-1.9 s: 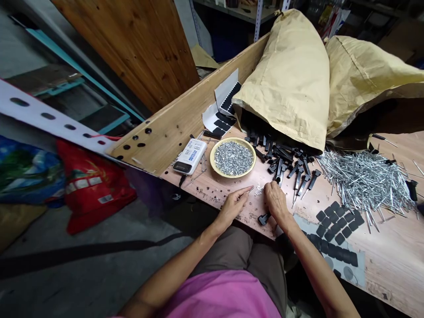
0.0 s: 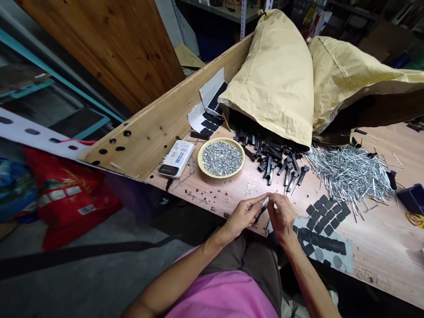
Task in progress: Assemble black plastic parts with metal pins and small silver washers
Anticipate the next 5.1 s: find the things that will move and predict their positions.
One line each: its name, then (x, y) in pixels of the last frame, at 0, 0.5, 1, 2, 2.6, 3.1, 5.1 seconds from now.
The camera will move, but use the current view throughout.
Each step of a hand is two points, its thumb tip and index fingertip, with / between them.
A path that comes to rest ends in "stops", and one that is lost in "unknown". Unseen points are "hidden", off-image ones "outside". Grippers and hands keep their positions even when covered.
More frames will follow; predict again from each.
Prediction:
left hand: (266, 202)/(268, 194) (268, 212)/(275, 209) (271, 210)/(276, 206) (263, 196)/(266, 200) (271, 198)/(268, 198) (263, 201)/(262, 200) (265, 220)/(261, 222)
right hand: (271, 200)/(266, 199) (275, 206)/(267, 203) (276, 202)/(271, 203) (294, 186)/(289, 189) (292, 196)/(291, 199) (273, 196)/(274, 203) unknown

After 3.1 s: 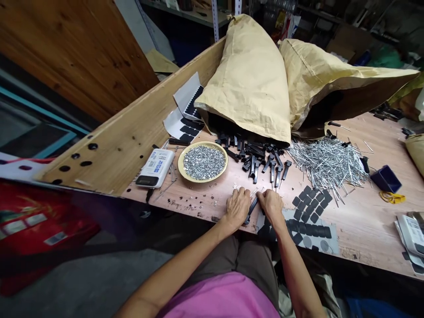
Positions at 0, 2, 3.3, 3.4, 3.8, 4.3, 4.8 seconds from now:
black plastic part with metal pin: (278, 176) (278, 176) (278, 176) (278, 176) (277, 180) (275, 185) (273, 192)
left hand: (249, 198)/(248, 197) (252, 215)/(249, 218) (274, 189)/(276, 192) (276, 189)/(276, 193) (275, 191)/(272, 193) (300, 197)/(302, 202) (285, 191)/(286, 192)

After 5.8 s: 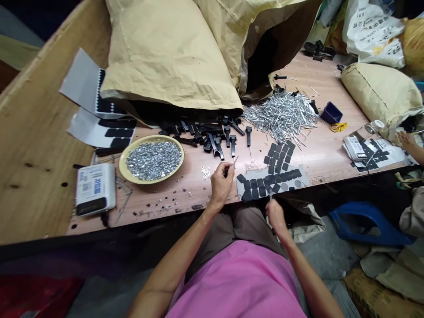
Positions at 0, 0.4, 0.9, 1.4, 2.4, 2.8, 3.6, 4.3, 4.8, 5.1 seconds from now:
black plastic part with metal pin: (227, 171) (231, 174) (229, 176) (226, 178) (226, 194) (201, 203) (212, 195) (214, 204) (215, 204) hidden
left hand: (233, 168)/(235, 170) (237, 171)/(238, 172) (234, 172)/(235, 173) (231, 174)/(232, 175) (232, 183)/(233, 184) (206, 185)/(210, 181) (219, 181)/(223, 174) (224, 183)/(229, 174) (227, 185)/(236, 180) (234, 185)/(238, 183)
right hand: (269, 202)/(266, 210) (266, 202)/(263, 210) (261, 201)/(261, 204) (267, 210)/(265, 220) (260, 177)/(256, 178) (219, 170)/(214, 169) (220, 170)/(227, 168) (230, 176)/(225, 174) (231, 176)/(226, 178) (234, 178)/(233, 182)

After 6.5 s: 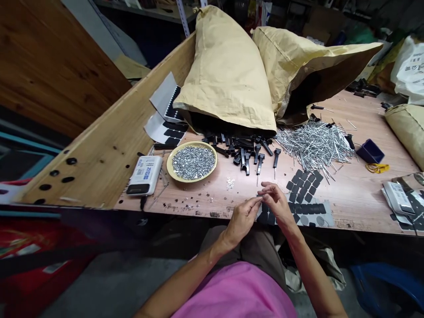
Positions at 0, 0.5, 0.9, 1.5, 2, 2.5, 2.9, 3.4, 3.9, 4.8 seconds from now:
black plastic part with metal pin: hidden hidden hidden (266, 227) (286, 243) (271, 239) (280, 252) (280, 255) (276, 256) (302, 273)
left hand: (259, 202)/(266, 198) (259, 203)/(267, 199) (260, 202)/(266, 199) (270, 214)/(272, 216) (261, 218)/(266, 214) (254, 214)/(259, 211) (252, 212)/(257, 209) (251, 211)/(256, 208) (251, 210)/(256, 207) (262, 171)/(261, 169)
right hand: (265, 193)/(262, 192) (264, 193)/(262, 197) (267, 190)/(268, 196) (265, 228)/(262, 221) (285, 234)/(279, 240) (273, 233)/(270, 242) (272, 233)/(268, 238) (271, 234)/(270, 237) (274, 232)/(272, 236) (302, 248)/(295, 250)

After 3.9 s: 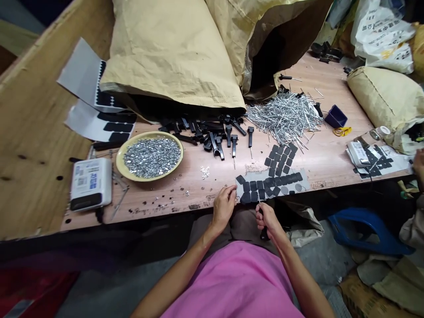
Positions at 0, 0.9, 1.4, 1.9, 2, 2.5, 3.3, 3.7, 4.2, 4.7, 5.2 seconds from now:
black plastic part with metal pin: (263, 225) (288, 232) hidden hidden hidden hidden hidden hidden hidden hidden hidden
black plastic part with metal pin: (234, 146) (237, 144) (247, 194) (195, 224) (193, 226) (191, 218) (198, 207) (199, 210) (199, 214) (199, 218) hidden
left hand: (233, 192)/(238, 188) (238, 151)/(236, 149) (243, 179)/(247, 183) (202, 199)/(193, 181) (204, 194)/(203, 184) (201, 181)/(204, 183) (213, 173)/(222, 172) (218, 180)/(227, 178) (219, 177)/(228, 179) (222, 181)/(232, 185) (226, 179)/(234, 181)
right hand: (258, 206)/(257, 210) (286, 213)/(281, 216) (280, 188)/(277, 185) (211, 163)/(209, 167) (213, 163)/(211, 168) (212, 165)/(210, 168) (216, 169)/(216, 171) (221, 177)/(222, 178) (222, 174)/(218, 175) (225, 177)/(222, 180) (226, 174)/(228, 177)

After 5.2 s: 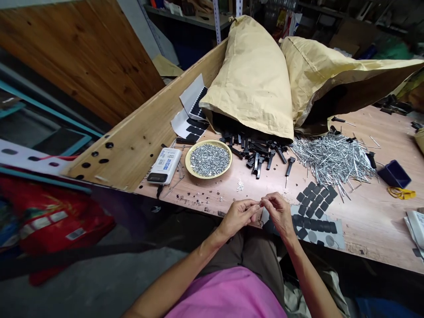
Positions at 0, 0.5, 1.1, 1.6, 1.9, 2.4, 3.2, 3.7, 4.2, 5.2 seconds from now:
black plastic part with metal pin: hidden hidden (232, 237) hidden hidden hidden hidden (223, 226) hidden hidden
left hand: (263, 206)/(266, 208) (262, 206)/(265, 209) (264, 208)/(268, 210) (265, 209)/(268, 213) (268, 210)/(270, 212) (265, 212)/(272, 212) (246, 196)/(248, 196) (236, 193)/(240, 194) (233, 191)/(235, 192) (244, 193)/(249, 193)
right hand: (262, 200)/(262, 203) (263, 204)/(263, 204) (265, 204)/(261, 203) (265, 207)/(263, 208) (270, 205)/(264, 206) (269, 205)/(268, 210) (265, 192)/(263, 195) (244, 186)/(242, 189) (246, 187)/(241, 190) (246, 188)/(252, 186)

